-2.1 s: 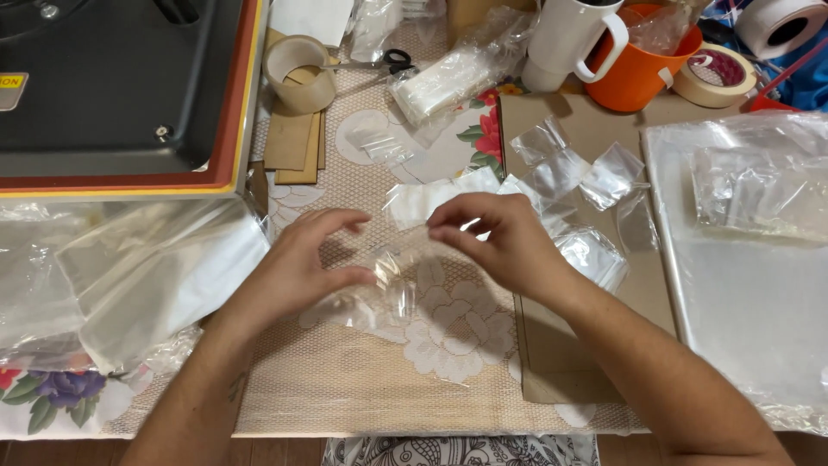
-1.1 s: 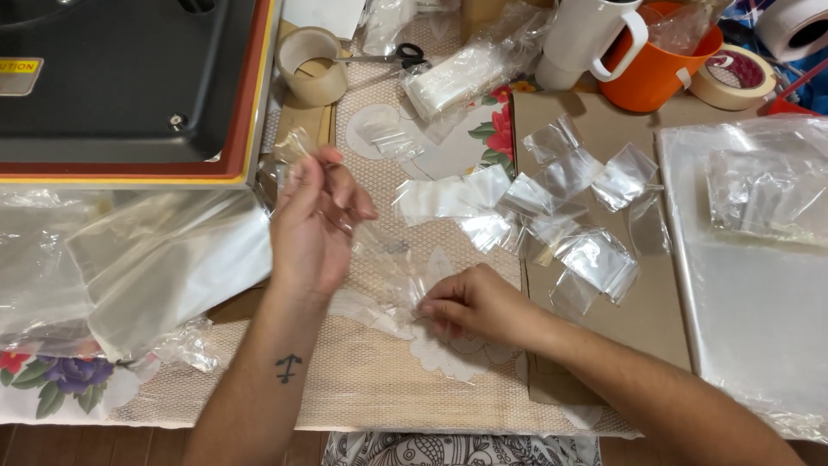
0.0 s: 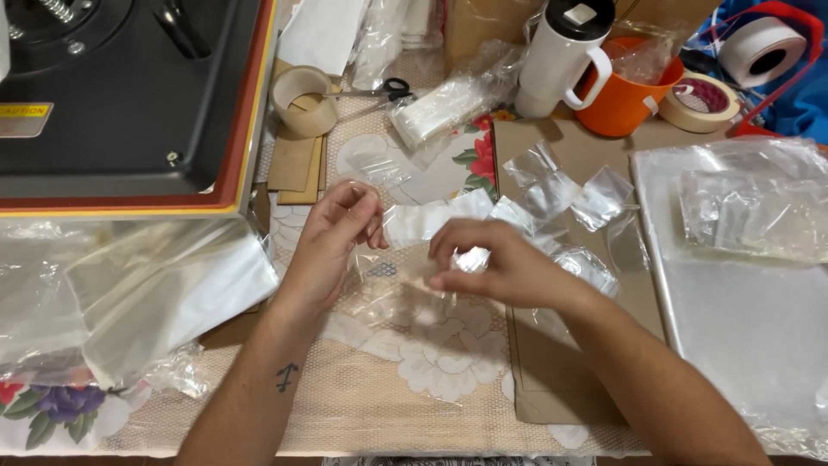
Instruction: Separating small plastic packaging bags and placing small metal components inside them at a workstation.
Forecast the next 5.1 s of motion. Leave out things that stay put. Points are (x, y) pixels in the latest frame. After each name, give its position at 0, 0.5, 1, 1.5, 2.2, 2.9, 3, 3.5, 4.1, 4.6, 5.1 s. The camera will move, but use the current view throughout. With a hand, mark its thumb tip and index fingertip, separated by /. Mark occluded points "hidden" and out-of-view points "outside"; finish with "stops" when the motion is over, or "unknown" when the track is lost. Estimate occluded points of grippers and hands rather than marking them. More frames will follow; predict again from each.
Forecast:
long crinkled clear plastic bag: (386, 282) (449, 251) (475, 237) (477, 223) (393, 170) (357, 158) (371, 167) (352, 165) (264, 152) (200, 145) (171, 138)
left hand: (370, 193)/(379, 207) (495, 217)/(474, 183) (502, 200)/(518, 172) (494, 191)/(525, 169) (356, 122)/(418, 127) (318, 98)/(371, 113) (332, 108)/(382, 116) (318, 101)/(351, 114) (223, 76)/(259, 81) (162, 74)/(174, 64) (141, 72)/(156, 64)
right hand: (431, 287)/(440, 278) (478, 222)/(494, 225) (488, 196)/(491, 189) (482, 191)/(518, 154) (435, 229)/(464, 141) (444, 237)/(420, 230) (441, 244)/(421, 209) (441, 227)/(440, 223) (453, 294)/(455, 290) (394, 200)/(407, 178) (380, 167)/(387, 170)

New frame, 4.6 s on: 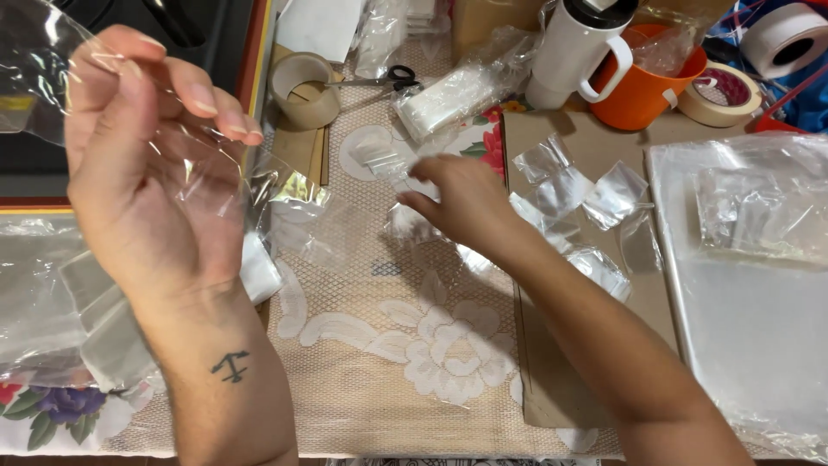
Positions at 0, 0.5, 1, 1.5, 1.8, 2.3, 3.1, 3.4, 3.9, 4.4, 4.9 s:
long crinkled clear plastic bag: (188, 155) (153, 149) (340, 213) (397, 236) (377, 282) (367, 299) (361, 289) (345, 281) (333, 278) (329, 274) (368, 277)
stack of small clear bags: (417, 223) (417, 223) (417, 223) (417, 223) (417, 223) (417, 223) (417, 223) (417, 223) (420, 225) (420, 198) (521, 214)
small clear plastic piece: (384, 158) (375, 159) (464, 172) (499, 213) (437, 272) (437, 284) (435, 282) (439, 297) stops
left hand: (142, 76)/(155, 64) (116, 75)/(133, 65) (402, 161)/(383, 123) (421, 218)/(420, 223) (378, 279)/(387, 264) (371, 293)/(372, 283) (369, 293)/(365, 277) (351, 257)/(347, 250) (325, 217)/(326, 211) (289, 192)/(318, 196) (375, 292)/(359, 254)
right hand: (398, 199)/(411, 176) (382, 162)/(389, 165) (460, 201)/(459, 142) (503, 207)/(522, 190) (465, 265)/(467, 249) (461, 279)/(431, 247) (443, 281)/(429, 254) (454, 249)/(445, 226) (410, 228)/(414, 208) (422, 182)/(428, 178) (522, 196)/(525, 192)

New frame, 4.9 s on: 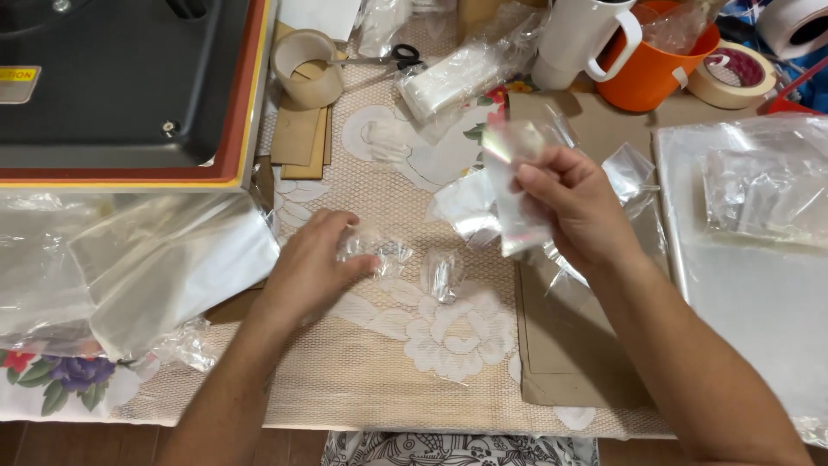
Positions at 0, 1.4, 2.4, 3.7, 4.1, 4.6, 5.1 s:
long crinkled clear plastic bag: (369, 252) (380, 124) (391, 137) stops
stack of small clear bags: (520, 185) (624, 195) (449, 230) (388, 232) (387, 234) (383, 225) (370, 221)
long clear plastic bag: hidden hidden hidden (456, 277) (464, 272) (465, 253) (453, 255)
left hand: (375, 267)/(360, 230) (384, 135)/(372, 94) (433, 213)/(456, 226) (423, 247)/(418, 218) (405, 227)/(415, 217) (387, 216)/(410, 212) (368, 209)/(398, 204)
right hand: (523, 172)/(526, 168) (611, 185)/(615, 189) (463, 213)/(464, 206) (459, 266)/(462, 269) (471, 231)/(456, 263) (508, 245)/(470, 249) (469, 261)/(473, 199)

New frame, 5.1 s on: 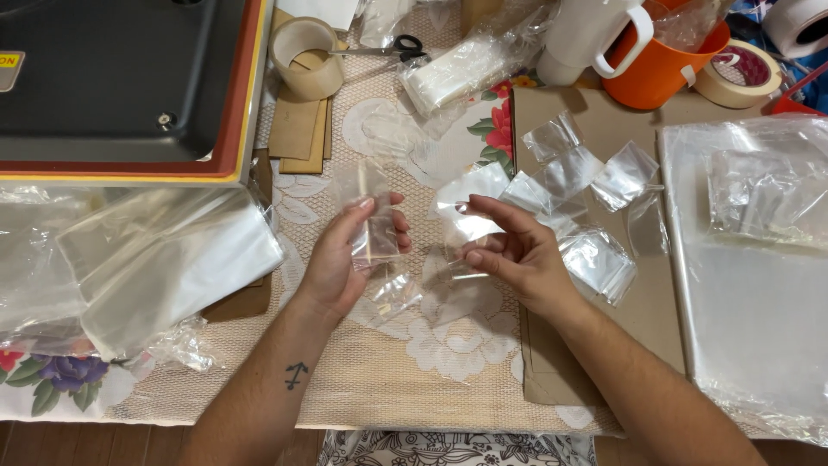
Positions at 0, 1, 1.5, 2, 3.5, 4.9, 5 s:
stack of small clear bags: (369, 217) (407, 238) (480, 194) (458, 263) (415, 304) stops
long clear plastic bag: (453, 252) (429, 286) (402, 252) (375, 243) (454, 279) (460, 268) (460, 268)
left hand: (366, 205)/(396, 200) (404, 218)/(439, 211) (372, 207)/(407, 202) (347, 199)/(370, 185) (451, 249)/(457, 239) (464, 234)/(469, 197) (462, 230)/(470, 194)
right hand: (469, 259)/(473, 196) (394, 266)/(403, 240) (492, 215)/(488, 207) (467, 272)/(459, 262) (457, 234)/(456, 223) (481, 216)/(461, 231) (466, 221)/(455, 229)

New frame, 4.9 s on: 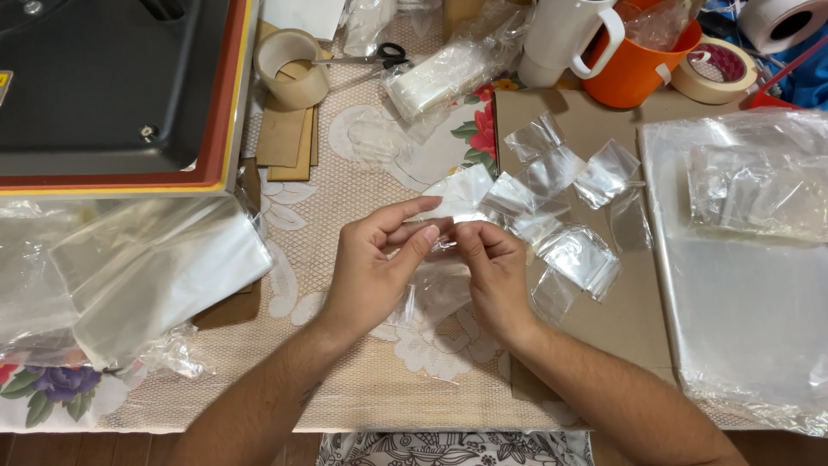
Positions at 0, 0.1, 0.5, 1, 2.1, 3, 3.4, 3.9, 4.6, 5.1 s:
stack of small clear bags: (399, 304) (399, 304) (399, 304) (399, 304) (399, 304) (399, 304) (399, 304) (399, 304) (399, 304) (348, 305)
long clear plastic bag: (437, 269) (437, 270) (436, 272) (433, 271) (388, 170) (388, 177) (401, 216) (378, 175) (335, 187) (265, 256)
left hand: (438, 236)/(444, 199) (437, 232)/(444, 197) (452, 223)/(482, 205) (454, 213)/(485, 213) (368, 84)/(400, 102) (368, 96)/(394, 115) (407, 129)/(433, 153) (332, 95)/(354, 107) (272, 99)/(319, 117) (285, 174)/(298, 177)
right hand: (457, 218)/(439, 233) (442, 223)/(433, 231) (439, 228)/(432, 241) (429, 238)/(423, 245) (443, 240)/(439, 241) (434, 250)/(429, 244) (468, 211)/(412, 239) (431, 245)/(434, 214) (402, 290)/(403, 261) (380, 336)/(377, 285)

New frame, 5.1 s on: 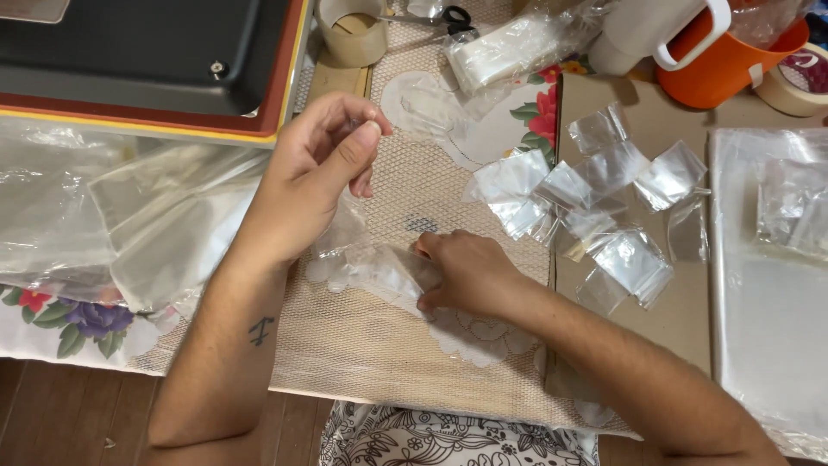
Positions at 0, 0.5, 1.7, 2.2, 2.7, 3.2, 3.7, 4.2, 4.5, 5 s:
stack of small clear bags: (392, 276) (450, 228) (432, 208) (419, 201) (429, 208) (428, 210) (435, 216) (419, 202) (412, 197) (402, 197)
long clear plastic bag: (339, 214) (337, 201) (462, 266) (457, 268) (460, 287) (456, 289) (457, 291) (448, 279) (443, 266) (450, 265)
left hand: (373, 126)/(382, 133) (334, 114)/(353, 119) (435, 174)/(456, 177) (407, 169)/(436, 169) (455, 193)/(456, 192) (446, 192)/(451, 187) (435, 177)/(454, 188) (420, 175)/(434, 185) (416, 167)/(435, 179) (380, 154)/(409, 163)
right hand: (419, 311)/(418, 259) (459, 229)/(460, 218) (438, 204)/(450, 196) (483, 218)/(460, 233) (450, 185)/(457, 186) (470, 234)/(477, 207) (459, 200)/(460, 175) (468, 270)/(470, 242) (416, 229)/(437, 191) (430, 239)/(434, 227)

